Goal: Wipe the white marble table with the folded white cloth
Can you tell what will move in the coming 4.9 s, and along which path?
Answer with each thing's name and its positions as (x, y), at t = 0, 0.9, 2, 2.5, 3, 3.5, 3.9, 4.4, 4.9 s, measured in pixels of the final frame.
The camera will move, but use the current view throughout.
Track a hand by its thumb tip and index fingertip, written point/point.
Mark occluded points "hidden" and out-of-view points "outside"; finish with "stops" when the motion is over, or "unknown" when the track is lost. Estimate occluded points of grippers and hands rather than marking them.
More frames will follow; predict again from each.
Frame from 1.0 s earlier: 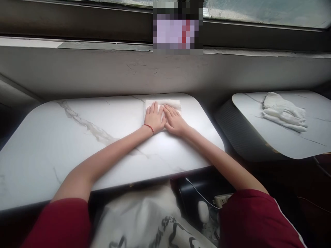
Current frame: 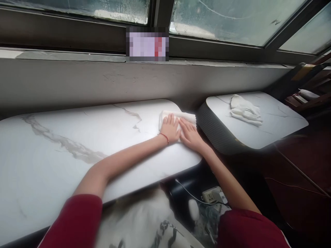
folded white cloth: (178, 124) (154, 123) (136, 116) (142, 168) (134, 159) (112, 126) (100, 118) (98, 117) (102, 141)
left hand: (179, 129)/(176, 118) (156, 128)/(153, 116) (139, 122)/(134, 109) (146, 175)/(139, 145) (142, 167)/(134, 141) (118, 133)/(103, 114) (107, 124)/(93, 108) (106, 123)/(91, 107) (108, 148)/(92, 129)
right hand: (179, 133)/(177, 120) (156, 132)/(153, 118) (140, 125)/(137, 112) (151, 165)/(144, 152) (141, 157)/(135, 140) (118, 125)/(115, 114) (107, 116)/(107, 106) (105, 115)/(106, 105) (108, 140)/(109, 125)

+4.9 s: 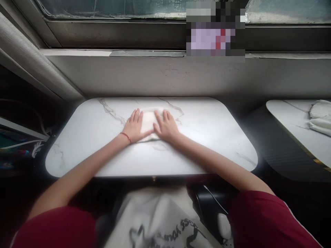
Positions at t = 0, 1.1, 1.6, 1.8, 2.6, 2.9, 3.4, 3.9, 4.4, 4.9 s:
folded white cloth: (148, 124) (112, 134) (109, 112) (105, 109) (96, 113) (87, 126) (79, 156) (90, 147) (108, 112) (112, 110)
left hand: (153, 131)/(142, 112) (113, 137)/(103, 121) (109, 114)/(102, 103) (104, 109)/(99, 100) (94, 113)/(90, 104) (85, 125)/(81, 114) (77, 159)/(70, 142) (89, 148)/(80, 134) (108, 114)/(100, 104) (112, 109)/(105, 100)
right hand: (153, 124)/(156, 112) (114, 138)/(118, 120) (110, 115)/(114, 102) (106, 112)/(111, 99) (98, 115)/(103, 103) (89, 128)/(95, 114) (81, 160)/(87, 139) (93, 150)/(96, 131) (109, 115)/(113, 103) (115, 112)/(119, 100)

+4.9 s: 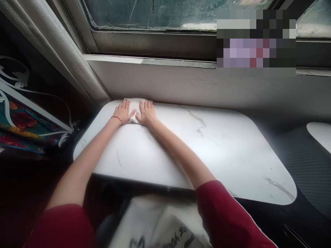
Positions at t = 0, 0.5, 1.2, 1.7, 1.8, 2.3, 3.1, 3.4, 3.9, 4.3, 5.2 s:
folded white cloth: (134, 111) (149, 152) (173, 126) (177, 111) (177, 111) (177, 113) (194, 151) (200, 157) (207, 132) (211, 119) (211, 115)
left hand: (134, 111)/(129, 101) (149, 155)/(141, 137) (172, 127)/(171, 114) (176, 111)/(175, 101) (176, 110)/(175, 101) (176, 114)/(175, 103) (196, 154)/(191, 136) (202, 161)/(199, 141) (207, 134)/(205, 120) (213, 121)/(210, 109) (211, 116)/(210, 106)
right hand: (137, 113)/(142, 102) (153, 157)/(157, 138) (173, 130)/(177, 116) (177, 113)/(179, 103) (177, 113)/(179, 102) (178, 116)/(180, 105) (199, 156)/(199, 138) (206, 163)/(205, 144) (209, 135)/(212, 122) (213, 122)/(215, 111) (213, 117)/(216, 108)

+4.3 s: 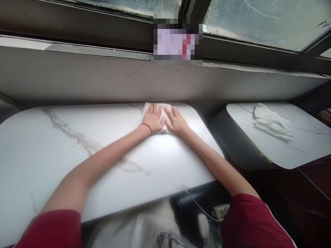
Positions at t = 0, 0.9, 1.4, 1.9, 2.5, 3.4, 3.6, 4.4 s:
folded white cloth: (161, 117) (161, 113) (169, 144) (197, 150) (190, 123) (182, 111) (181, 111) (193, 158)
left hand: (162, 120)/(159, 108) (161, 114)/(159, 104) (170, 146)/(167, 130) (204, 162)/(199, 141) (195, 130)/(192, 116) (185, 112)/(182, 102) (184, 115)/(181, 104) (198, 168)/(192, 146)
right hand: (164, 120)/(164, 109) (163, 115)/(165, 105) (173, 146)/(173, 131) (206, 154)/(202, 140) (196, 124)/(194, 114) (186, 108)/(185, 101) (185, 110)/(184, 102) (200, 159)/(198, 143)

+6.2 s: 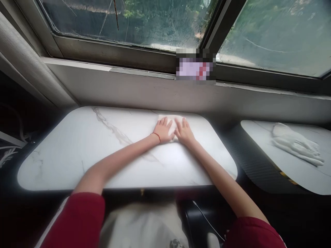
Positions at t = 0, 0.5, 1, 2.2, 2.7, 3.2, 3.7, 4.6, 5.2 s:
folded white cloth: (173, 127) (163, 160) (146, 152) (119, 115) (121, 147) (95, 164) (67, 148) (100, 113) (101, 114)
left hand: (173, 133)/(171, 121) (164, 171)/(165, 150) (143, 162)/(144, 142) (114, 117)/(116, 112) (117, 150)/(118, 137) (87, 173)/(90, 152) (56, 153)/(65, 139) (95, 112)/(99, 108) (96, 114)/(98, 108)
right hand: (175, 129)/(174, 120) (167, 163)/(168, 144) (141, 157)/(136, 139) (114, 115)/(111, 108) (115, 151)/(111, 138) (85, 179)/(78, 159) (54, 157)/(53, 141) (95, 114)/(92, 107) (97, 116)/(93, 109)

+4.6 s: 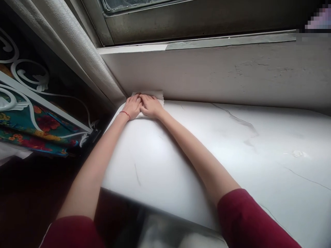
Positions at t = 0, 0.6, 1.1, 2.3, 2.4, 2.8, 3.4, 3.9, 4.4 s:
folded white cloth: (146, 104) (147, 105) (155, 153) (192, 110) (192, 109) (192, 109) (224, 150) (254, 193) (242, 123)
left hand: (141, 103)/(144, 98) (142, 105)/(143, 98) (148, 156)/(149, 140) (189, 111)/(186, 103) (189, 111)/(187, 103) (190, 111)/(188, 103) (224, 154)/(218, 135) (256, 202)/(253, 170) (244, 130)/(240, 113)
right hand: (142, 106)/(139, 98) (143, 108)/(140, 100) (147, 164)/(144, 144) (191, 115)/(183, 104) (191, 115)/(183, 103) (192, 115)/(184, 104) (226, 159)/(215, 140) (259, 206)/(248, 176) (244, 130)/(234, 112)

